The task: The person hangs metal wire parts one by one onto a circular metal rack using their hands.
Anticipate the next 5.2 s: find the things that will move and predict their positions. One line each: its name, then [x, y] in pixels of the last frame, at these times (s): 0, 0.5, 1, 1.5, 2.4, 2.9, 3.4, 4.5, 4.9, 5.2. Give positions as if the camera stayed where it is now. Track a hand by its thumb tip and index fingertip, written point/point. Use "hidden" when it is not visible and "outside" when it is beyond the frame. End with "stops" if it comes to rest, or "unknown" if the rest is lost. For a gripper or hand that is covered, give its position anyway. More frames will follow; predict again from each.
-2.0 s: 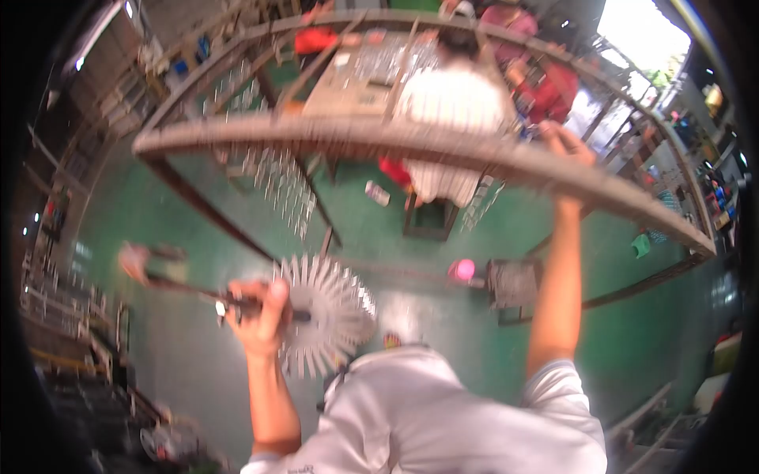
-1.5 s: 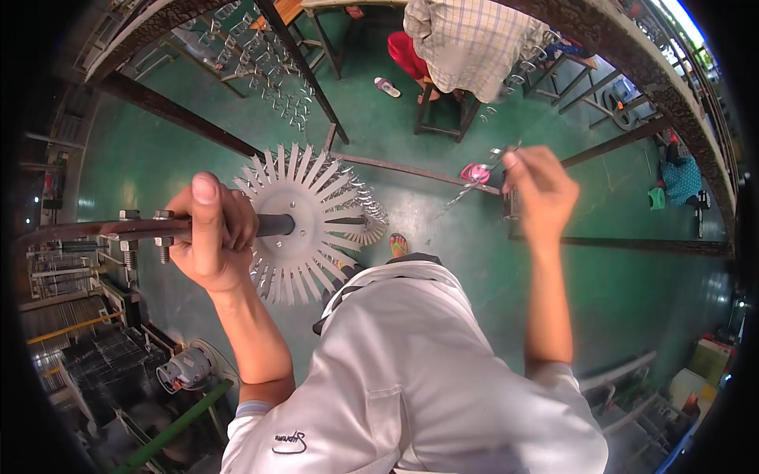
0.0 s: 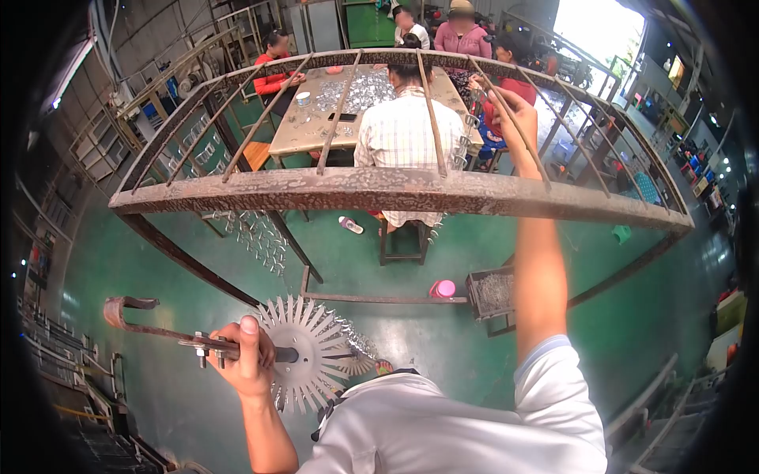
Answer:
circular spoked metal rack with hook handle: [292, 354] [281, 354] [274, 346] [262, 342] [205, 352] [174, 358] [159, 343] [153, 320] [162, 314] [162, 322]
wire string of metal parts: [463, 148] [462, 159] [441, 226] [366, 329] [278, 342] [237, 349] hidden hidden hidden hidden
wire string of metal parts: hidden hidden hidden hidden hidden hidden [204, 213] [224, 284] [241, 319] [234, 323]
left hand: [240, 317]/[247, 357] [237, 320]/[244, 355] [230, 316]/[238, 352] [227, 307]/[236, 348] [182, 326]/[195, 357] [156, 331]/[167, 360] [141, 320]/[150, 346] [130, 300]/[145, 323] [135, 295]/[152, 319] [135, 303]/[153, 326]
right hand: [493, 93]/[491, 89] [488, 80]/[486, 80] [481, 185]/[485, 180] [391, 319]/[393, 312] [294, 351]/[291, 346] [258, 352]/[248, 343] [203, 166]/[208, 154] [232, 269]/[231, 263] [248, 315]/[244, 307] [241, 326]/[235, 319]

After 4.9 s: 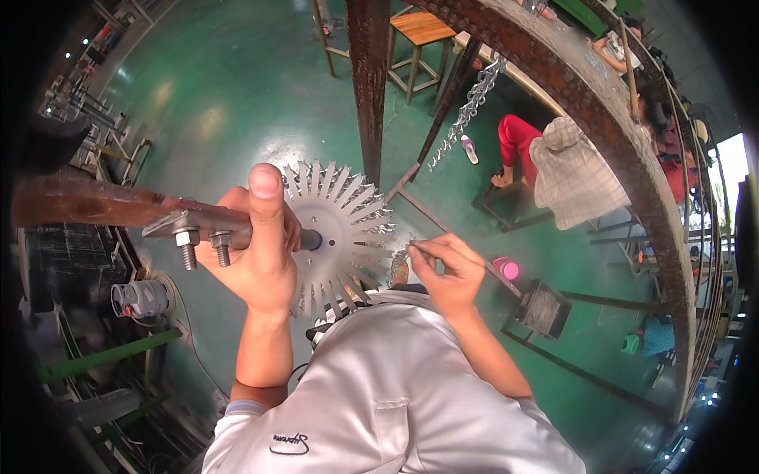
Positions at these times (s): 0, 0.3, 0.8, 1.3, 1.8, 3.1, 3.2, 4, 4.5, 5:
circular spoked metal rack with hook handle: [312, 239] [304, 257] [292, 267] [310, 280] [298, 284] [308, 271] [305, 272] [305, 291] [298, 275] [281, 258]
wire string of metal parts: hidden hidden hidden [502, 102] [486, 99] [386, 266] [387, 259] hidden hidden hidden
wire string of metal parts: hidden hidden hidden hidden hidden hidden hidden [494, 100] [498, 105] [417, 238]
left hand: [253, 167]/[270, 228] [243, 188]/[265, 245] [223, 199]/[249, 251] [234, 210]/[257, 259] [227, 211]/[253, 256] [247, 207]/[274, 265] [243, 209]/[272, 262] [234, 224]/[257, 269] [236, 211]/[256, 258] [216, 176]/[242, 235]
right hand: [413, 251]/[418, 242] [394, 261]/[395, 250] [422, 245]/[423, 229] [547, 4]/outside [551, 8]/[545, 9] [391, 275]/[393, 265] [391, 274]/[392, 264] outside [549, 43]/[549, 38] [448, 215]/[454, 206]

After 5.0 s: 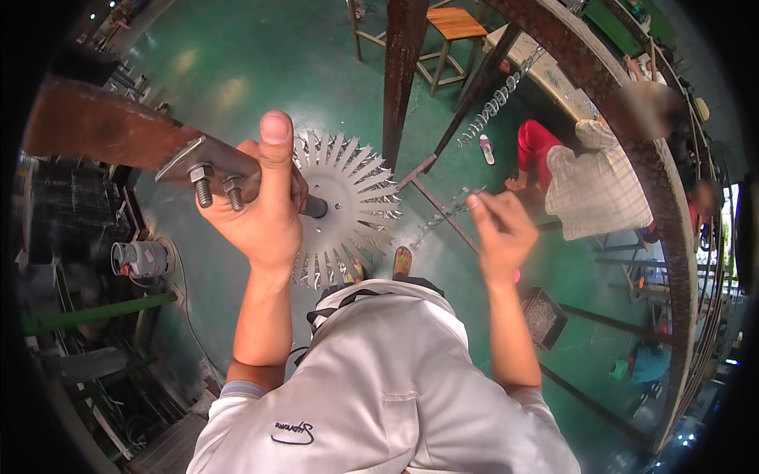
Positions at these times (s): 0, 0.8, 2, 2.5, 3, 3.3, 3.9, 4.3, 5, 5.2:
circular spoked metal rack with hook handle: [317, 207] [331, 217] [312, 223] [284, 216] [281, 187] [304, 180] [329, 185] [330, 210] [274, 254] [256, 275]
wire string of metal parts: [439, 218] [395, 236] hidden hidden hidden hidden hidden hidden hidden hidden
wire string of metal parts: hidden hidden [512, 94] [500, 97] [469, 154] [428, 206] [397, 215] [397, 227] hidden hidden
left hand: [266, 115]/[279, 181] [297, 132]/[286, 191] [291, 142]/[287, 186] [299, 140]/[290, 170] [267, 111]/[271, 145] [268, 89]/[276, 134] [274, 102]/[283, 156] [271, 128]/[285, 174] [259, 161]/[263, 201] [240, 171]/[248, 226]
right hand: [472, 200]/[478, 192] [397, 245]/[399, 236] [591, 0]/outside [599, 9]/[589, 8] [521, 117]/[522, 114] [470, 182]/[475, 175] [406, 230]/[405, 218] [402, 240]/[404, 229] [598, 12]/[599, 9] outside

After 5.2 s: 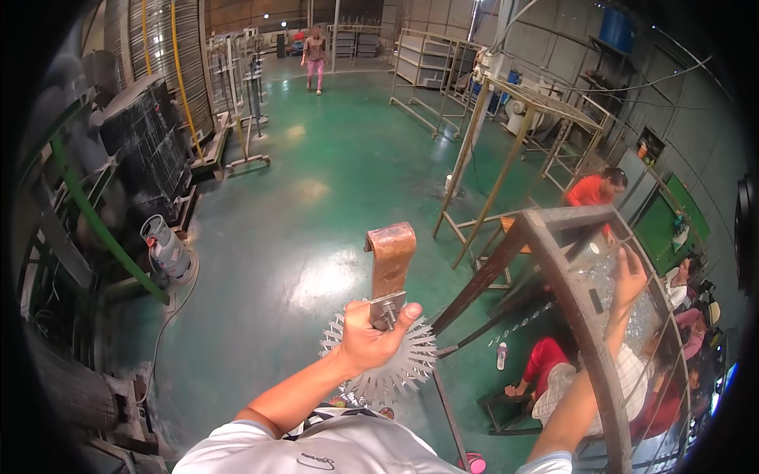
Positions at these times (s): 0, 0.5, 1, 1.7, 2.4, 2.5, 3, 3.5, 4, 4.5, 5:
circular spoked metal rack with hook handle: [384, 355] [382, 358] [379, 356] [386, 349] [394, 340] [394, 339] [397, 345] [398, 355] [394, 348] [366, 329] [327, 307]
wire string of metal parts: [528, 320] [530, 320] [532, 319] [522, 345] [423, 391] [415, 391] [397, 380] hidden hidden hidden hidden
left hand: [416, 305]/[392, 330] [411, 308]/[389, 332] [400, 309]/[380, 333] [404, 307]/[383, 332] [398, 303]/[386, 321] [397, 301]/[384, 319] [393, 301]/[382, 323] [386, 302]/[380, 319] [384, 294]/[379, 311] [357, 285]/[354, 304] [325, 254]/[319, 276]
right hand: [622, 249]/[623, 242] [621, 250]/[619, 247] [623, 249]/[620, 247] [571, 329]/[571, 327] [456, 386]/[460, 383] [440, 390]/[446, 386] [413, 384]/[416, 378] [408, 393]/[412, 386] [409, 386]/[414, 380] [374, 372]/[386, 349] [308, 296]/[313, 292]

